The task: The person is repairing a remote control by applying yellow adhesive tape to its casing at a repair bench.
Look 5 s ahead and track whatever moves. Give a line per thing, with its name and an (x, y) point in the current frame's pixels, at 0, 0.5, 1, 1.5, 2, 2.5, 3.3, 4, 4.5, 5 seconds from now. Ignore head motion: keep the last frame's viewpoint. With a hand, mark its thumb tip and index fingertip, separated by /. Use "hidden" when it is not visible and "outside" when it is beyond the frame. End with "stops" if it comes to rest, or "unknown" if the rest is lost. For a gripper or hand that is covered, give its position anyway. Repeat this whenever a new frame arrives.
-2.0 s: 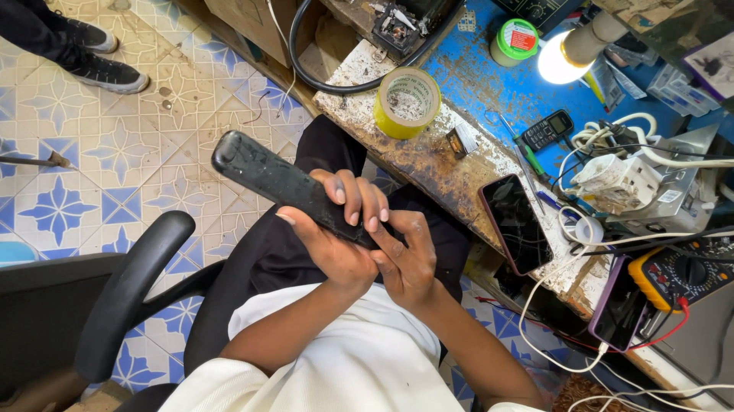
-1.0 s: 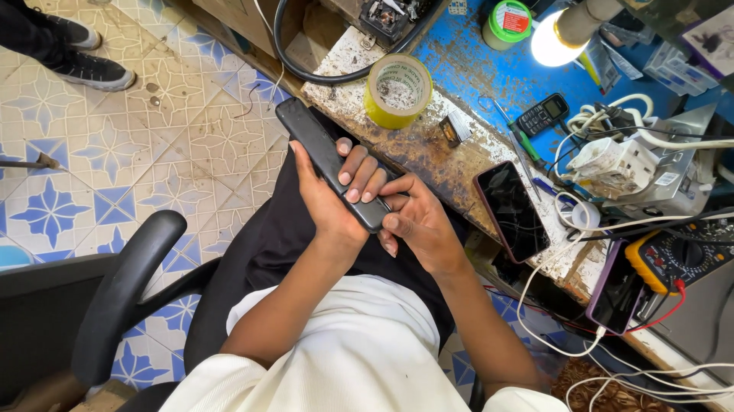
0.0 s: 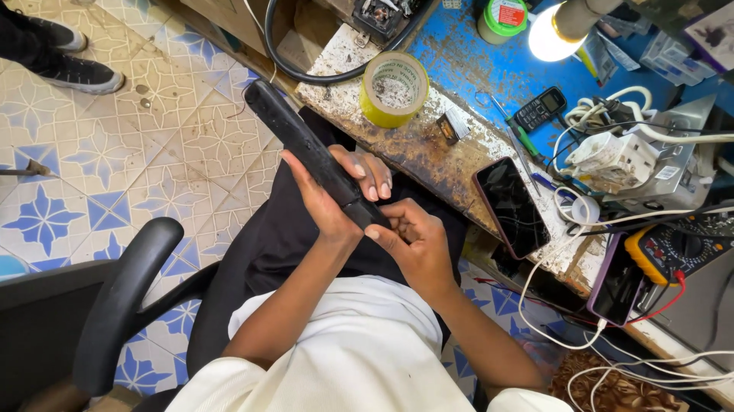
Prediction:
black remote control: (317, 158) (345, 146) (340, 156) (338, 153) (317, 190) (329, 190) (333, 182) (352, 177) (347, 188) (328, 178)
left hand: (284, 160)/(358, 179) (395, 202)/(393, 148) (395, 214)/(398, 185) (401, 209)/(403, 177) (323, 180)/(363, 136) (346, 181)/(370, 188) (309, 181)/(366, 197) (315, 183)/(378, 186) (313, 182)/(370, 203) (289, 165)/(347, 191)
right hand: (372, 227)/(376, 219) (396, 210)/(404, 208) (397, 227)/(411, 229) (401, 219)/(413, 223) (381, 247)/(390, 241) (372, 244)/(380, 242) (368, 237)/(380, 233) (377, 237)/(397, 221) (365, 276)/(382, 236) (354, 268)/(359, 227)

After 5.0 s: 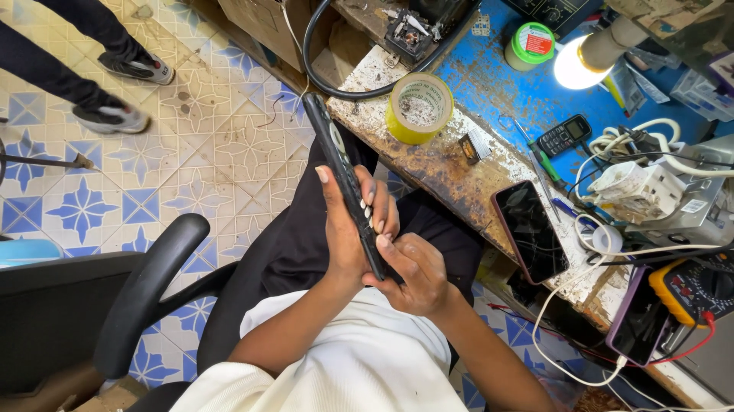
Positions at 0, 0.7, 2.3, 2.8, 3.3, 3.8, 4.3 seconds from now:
black remote control: (350, 188) (350, 178) (352, 184) (355, 174) (372, 181) stops
soldering iron: hidden hidden hidden (490, 310) (466, 314) (460, 318) (452, 314)
left hand: (315, 173)/(367, 201) (314, 166)/(366, 193) (336, 165)/(367, 211) (347, 158)/(369, 204) (373, 168)/(383, 209) (381, 169)/(384, 210) (379, 166)/(385, 208)
right hand: (367, 276)/(375, 236) (362, 268)/(379, 234) outside/(712, 339) (498, 330)/(510, 309) (472, 324)/(485, 317) (460, 329)/(472, 321) (456, 330)/(463, 322)

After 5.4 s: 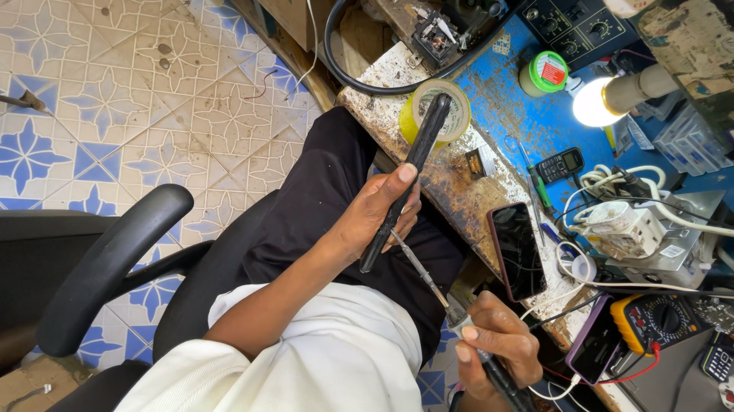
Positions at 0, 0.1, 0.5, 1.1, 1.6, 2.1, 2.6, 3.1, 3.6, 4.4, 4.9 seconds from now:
black remote control: (405, 183) (404, 183) (404, 184) (402, 183) (401, 183) (402, 183) (403, 185) (403, 185) (402, 184) (396, 196) (390, 203)
left hand: (413, 168)/(405, 211) (412, 168)/(404, 211) (412, 169)/(404, 211) (409, 167)/(404, 211) (408, 164)/(403, 210) (408, 166)/(404, 211) (412, 167)/(405, 212) (413, 166)/(404, 213) (413, 164)/(404, 210) (405, 181)/(396, 221) (399, 181)/(383, 227)
right hand: (465, 344)/(468, 333) (467, 346)/(472, 336) (464, 344)/(469, 332) (468, 345)/(472, 335) (467, 342)/(470, 332) (467, 344)/(471, 332) (463, 341)/(465, 330) (461, 339)/(463, 330) (463, 339)/(466, 328) outside unknown

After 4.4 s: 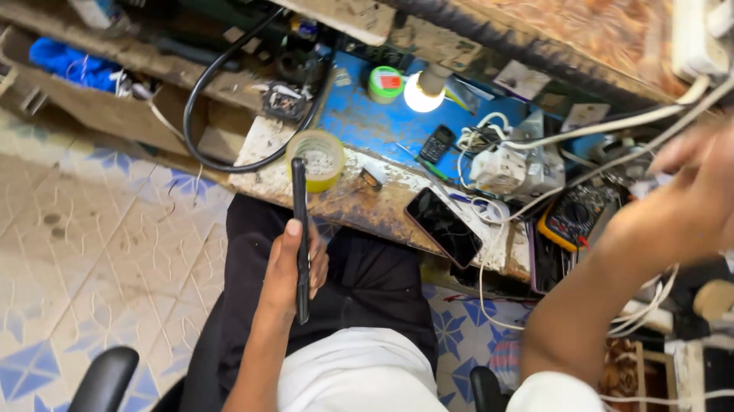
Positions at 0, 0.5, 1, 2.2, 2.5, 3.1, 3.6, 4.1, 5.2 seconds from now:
black remote control: (302, 240) (302, 248) (269, 239) (328, 212) (327, 220) (328, 225) (336, 230) (336, 218) (261, 234)
left hand: (300, 225)/(316, 259) (299, 227)/(310, 270) (247, 221)/(293, 246) (317, 227)/(353, 200) (312, 232)/(352, 212) (315, 236)/(346, 211) (378, 247)/(356, 212) (336, 239)/(349, 211) (301, 253)/(285, 237)

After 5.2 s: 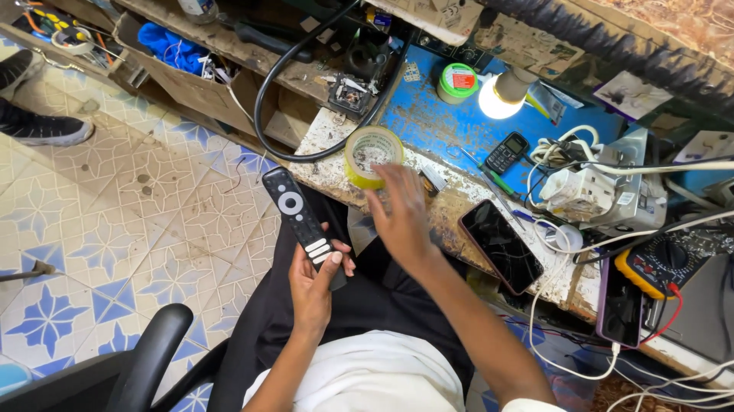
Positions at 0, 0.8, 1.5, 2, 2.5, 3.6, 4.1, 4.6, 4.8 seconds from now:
black remote control: (305, 227) (312, 219) (335, 230) (358, 242) (359, 237) (375, 240) (418, 281) (406, 263) (396, 247)
yellow tape roll: (373, 158) (376, 227) (386, 226) (401, 228) (401, 231) (405, 240) (411, 281) (434, 294) (434, 284)
left hand: (341, 252)/(328, 234) (360, 245)/(358, 230) (385, 254)/(376, 241) (403, 260)/(398, 251) (394, 256)/(394, 249) (400, 264)/(386, 273) (405, 305)/(386, 308) (412, 294)/(410, 289) (416, 281)/(423, 269)
right hand: (364, 193)/(368, 170) (386, 259)/(389, 247) (410, 252)/(393, 251) (416, 253)/(414, 242) (412, 258)/(415, 236) (410, 265)/(427, 216) (429, 261)/(410, 240) (431, 269)/(431, 275) (435, 258)/(434, 264)

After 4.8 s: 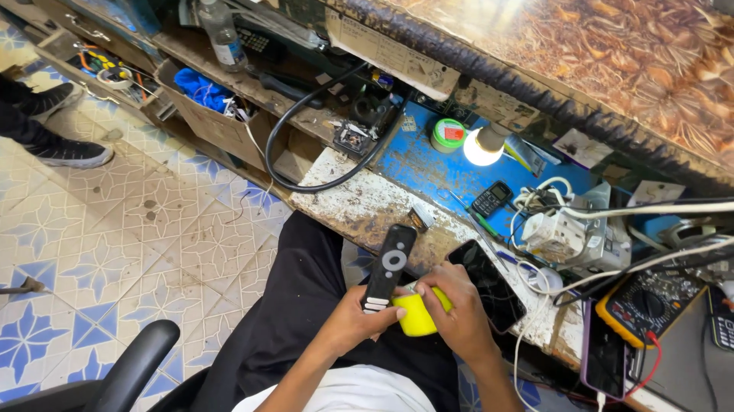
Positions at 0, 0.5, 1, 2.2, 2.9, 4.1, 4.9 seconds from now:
black remote control: (387, 275) (371, 263) (367, 260) (377, 261) (375, 264) (366, 263) (354, 263)
yellow tape roll: (420, 310) (436, 305) (437, 302) (439, 304) (440, 304) (435, 310) (428, 315)
left hand: (403, 309)/(411, 299) (401, 301)/(412, 279) (400, 299)/(413, 277) (405, 308)/(413, 274) (405, 303)/(410, 268) (399, 292)/(413, 274) (390, 296)/(406, 282)
right hand: (421, 286)/(421, 293) (470, 269)/(457, 282) (475, 265)/(462, 278) (480, 271)/(465, 284) (484, 280)/(468, 293) (477, 290)/(465, 302) (471, 290)/(460, 305)

